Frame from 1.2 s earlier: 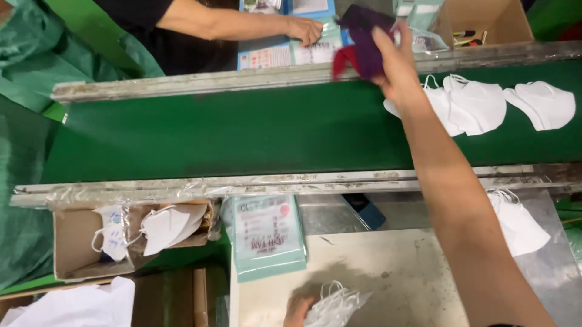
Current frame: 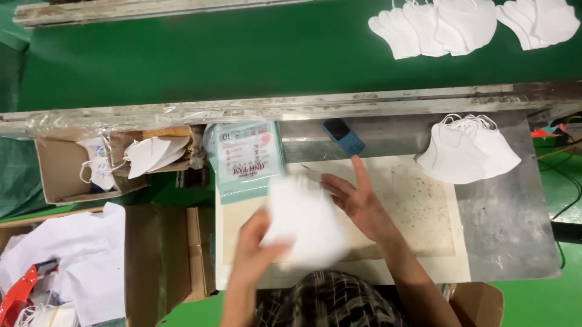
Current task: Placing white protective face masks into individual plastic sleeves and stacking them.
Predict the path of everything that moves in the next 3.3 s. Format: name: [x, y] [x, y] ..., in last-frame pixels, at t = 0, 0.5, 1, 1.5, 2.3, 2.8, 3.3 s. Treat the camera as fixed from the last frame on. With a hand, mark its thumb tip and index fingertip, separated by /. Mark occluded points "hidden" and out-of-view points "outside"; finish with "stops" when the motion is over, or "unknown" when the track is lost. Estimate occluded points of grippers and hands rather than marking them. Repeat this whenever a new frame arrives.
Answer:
stack of white face masks: [305, 223] [312, 216] [302, 211] [298, 203] [286, 207] [296, 207] [311, 202]
teal printed plastic sleeve: [249, 159] [249, 159] [249, 159] [249, 159] [246, 157] [256, 168] [283, 154]
left hand: [298, 224]/[289, 211] [299, 230]/[295, 216] [304, 216]/[290, 196] [285, 206]/[283, 189] [249, 202]/[249, 193] [271, 208]/[267, 208] [278, 213]/[270, 205]
right hand: [351, 193]/[351, 158] [309, 219]/[309, 197] [296, 227]/[305, 169] [310, 192]/[305, 186] [295, 196]/[291, 192] [302, 192]/[298, 189] [321, 186]/[315, 184]

